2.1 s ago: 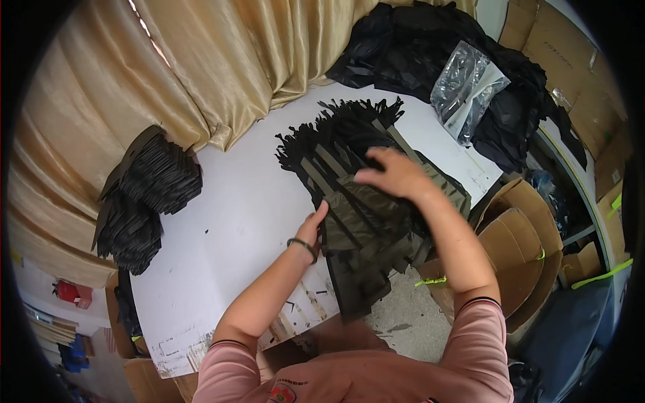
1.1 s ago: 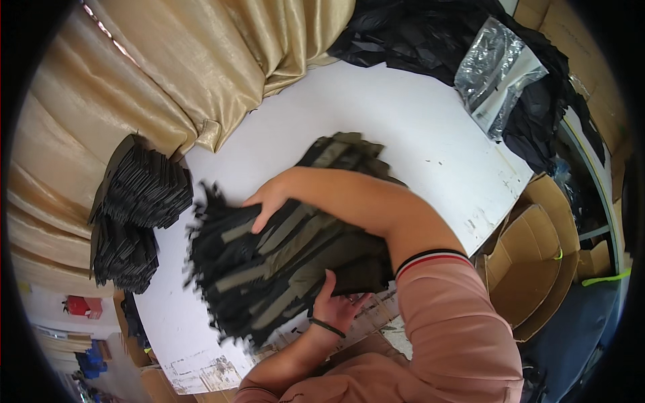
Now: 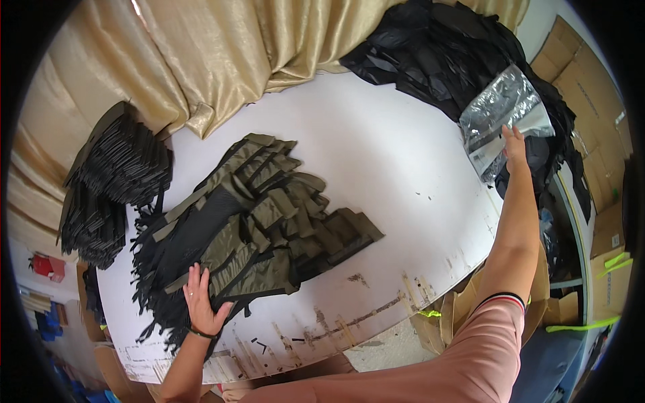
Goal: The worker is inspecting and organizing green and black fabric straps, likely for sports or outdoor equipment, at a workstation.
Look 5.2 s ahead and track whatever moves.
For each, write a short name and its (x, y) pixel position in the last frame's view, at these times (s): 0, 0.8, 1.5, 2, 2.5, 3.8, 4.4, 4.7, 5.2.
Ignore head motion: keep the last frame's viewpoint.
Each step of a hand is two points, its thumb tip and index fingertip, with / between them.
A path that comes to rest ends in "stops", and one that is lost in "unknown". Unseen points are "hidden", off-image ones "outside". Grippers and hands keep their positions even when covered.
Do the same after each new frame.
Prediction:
clear plastic bag of buckles: (502, 121) (336, 124) (82, 314) (157, 339) (162, 338) (136, 334) stops
left hand: (230, 301)/(202, 271) (248, 279)/(226, 245) (114, 347)/(126, 326) (127, 358)/(133, 341) (136, 343)/(140, 338) (93, 335)/(93, 332) (175, 380)/(162, 370) (235, 321)/(210, 296) (227, 328)/(221, 318)
right hand: (519, 129)/(514, 128) (489, 27)/outside (121, 351)/(118, 350) (177, 308)/(175, 307) (202, 346)/(197, 320) (181, 325)/(174, 315) (210, 299)/(195, 288) (276, 277)/(274, 236) (276, 257)/(260, 247)

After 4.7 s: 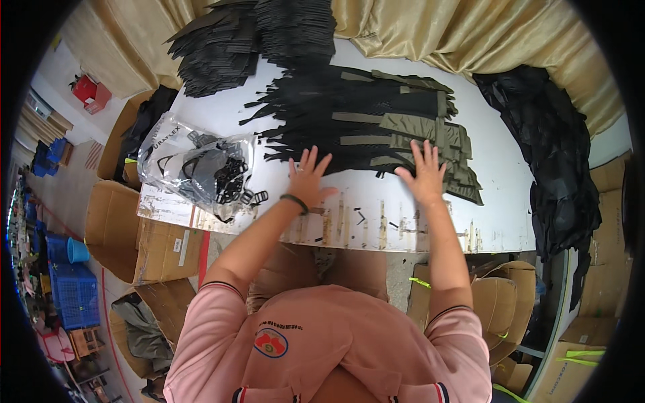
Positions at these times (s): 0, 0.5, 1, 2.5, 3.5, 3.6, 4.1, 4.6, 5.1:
green and black mesh strap: hidden hidden (348, 214) (299, 267) (299, 268) (299, 269) (297, 273) (293, 275) (298, 276)
black plastic buckle: hidden hidden hidden (267, 197) (294, 239) (297, 242) (294, 245) (297, 241) (305, 243)
left hand: (334, 191)/(331, 158) (339, 188)/(337, 178) (314, 168)/(323, 168) (270, 200)/(266, 192) (290, 229)/(289, 233) (292, 232)/(290, 236) (291, 235)/(290, 240) (294, 233)/(294, 237) (300, 243)/(297, 242)
right hand: (399, 172)/(417, 143) (426, 151)/(425, 137) (402, 259)/(391, 252) (288, 241)/(286, 240) (301, 246)/(303, 247) (302, 247)/(305, 250) (301, 251)/(306, 251) (301, 243)/(299, 238) (305, 250)/(311, 242)

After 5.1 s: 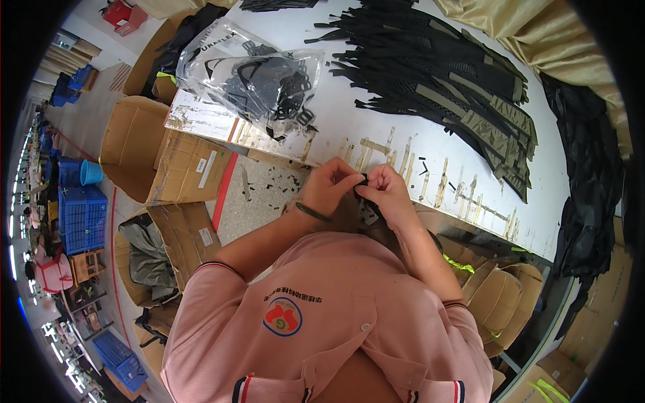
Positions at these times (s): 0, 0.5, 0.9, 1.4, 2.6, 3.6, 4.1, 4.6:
green and black mesh strap: (369, 214) (377, 218) (364, 230) stops
green and black mesh strap: hidden hidden (443, 112) (386, 163) (376, 195) (369, 202) (367, 203) (372, 202)
black plastic buckle: (363, 180) (361, 196) (289, 194) hidden hidden hidden hidden hidden
black plastic buckle: hidden hidden hidden hidden (342, 149) (350, 167) (357, 172) (368, 174)
left hand: (358, 180)/(353, 178) (360, 203)/(358, 193) (304, 200)/(298, 184) (347, 121)/(355, 122) (339, 142)/(338, 145) (346, 153)/(346, 159) (357, 159)/(356, 163) (363, 172)/(358, 171)
right hand: (361, 189)/(370, 180) (362, 178)/(358, 181) (451, 135)/(454, 116) (442, 217)/(433, 207) (363, 163)/(358, 160) (360, 175)/(359, 169) (367, 176)/(367, 170) (366, 180)/(375, 172)

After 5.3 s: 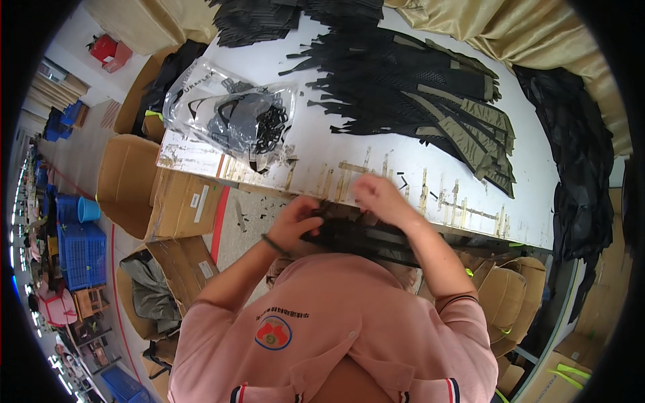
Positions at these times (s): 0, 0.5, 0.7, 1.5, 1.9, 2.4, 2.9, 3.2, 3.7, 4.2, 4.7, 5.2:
pile of green and black mesh straps: (408, 95) (408, 95) (408, 95) (408, 95) (408, 95) (408, 95) (418, 117) (407, 107) stops
green and black mesh strap: hidden hidden hidden hidden hidden hidden hidden hidden (425, 134) (385, 221) (355, 229) (354, 227)
black plastic buckle: (316, 216) (281, 218) (281, 218) (281, 218) (281, 218) (281, 218) (281, 218) (281, 218) hidden hidden hidden hidden
small bunch of green and black straps: hidden hidden hidden (446, 77) (438, 123) (442, 128) (442, 128) (442, 128) hidden hidden hidden hidden
left hand: (319, 223)/(318, 214) (290, 203)/(284, 193) (357, 142)/(356, 126) (444, 96)/(454, 92) (430, 152)/(448, 133) (442, 100)/(446, 77) (425, 101)/(444, 82) (438, 94)/(445, 72) (386, 191)/(392, 198) (321, 164)/(324, 163) (318, 187)/(317, 180) (268, 157)/(256, 147)
right hand: (367, 179)/(365, 181) (438, 120)/(451, 104) (431, 127)/(447, 109) (435, 127)/(451, 114) (438, 165)/(445, 151) (431, 166)/(455, 145) (429, 168)/(452, 147) (437, 167)/(452, 149) (447, 157)/(442, 145) (437, 273)/(433, 266) (328, 202)/(327, 199) (322, 209)/(321, 206)

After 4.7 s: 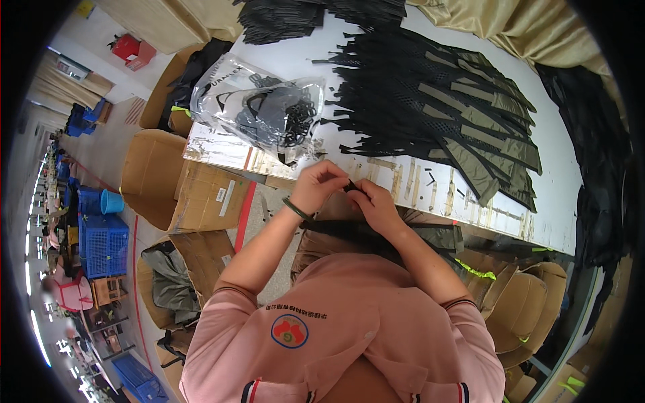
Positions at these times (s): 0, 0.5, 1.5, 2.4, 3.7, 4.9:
green and black mesh strap: (381, 224) (377, 220) (394, 222) (381, 227) (374, 230) (362, 237)
black plastic buckle: hidden (283, 146) (361, 195) (363, 202) (370, 201) hidden
left hand: (345, 180)/(344, 174) (294, 151)/(282, 142) (359, 193)/(362, 185) (360, 198)/(368, 191) (368, 217)/(367, 204) (358, 189)/(362, 171)
right hand: (354, 196)/(353, 193) (348, 203)/(347, 200) (379, 193)/(372, 194) (368, 209)/(370, 208) (372, 206)/(382, 198) (422, 134)/(423, 131)

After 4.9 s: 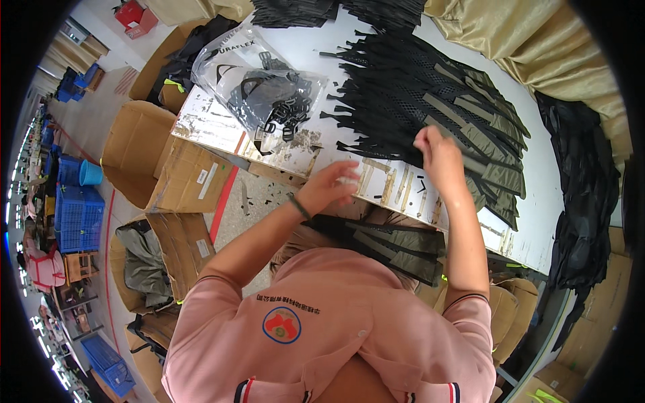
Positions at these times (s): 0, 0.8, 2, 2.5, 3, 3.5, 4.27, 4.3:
green and black mesh strap: (423, 146) (355, 222) (371, 219) (370, 221) (365, 219) (369, 223) (363, 228) (363, 228)
black plastic buckle: hidden hidden (341, 183) (345, 196) (350, 193) (354, 193) (359, 195) (359, 195)
left hand: (353, 188)/(358, 171) (328, 183)/(328, 180) (335, 179)/(343, 171) (344, 190)/(352, 184) (345, 182)/(351, 177) (351, 186)/(347, 186) (361, 217)/(355, 191) (361, 216)/(355, 191)
right hand: (423, 144)/(425, 141) (337, 197)/(337, 191) (359, 193)/(352, 193) (355, 204)/(353, 202) (355, 198)/(353, 191) (355, 204)/(359, 194) (360, 197)/(375, 196) (361, 197)/(376, 197)

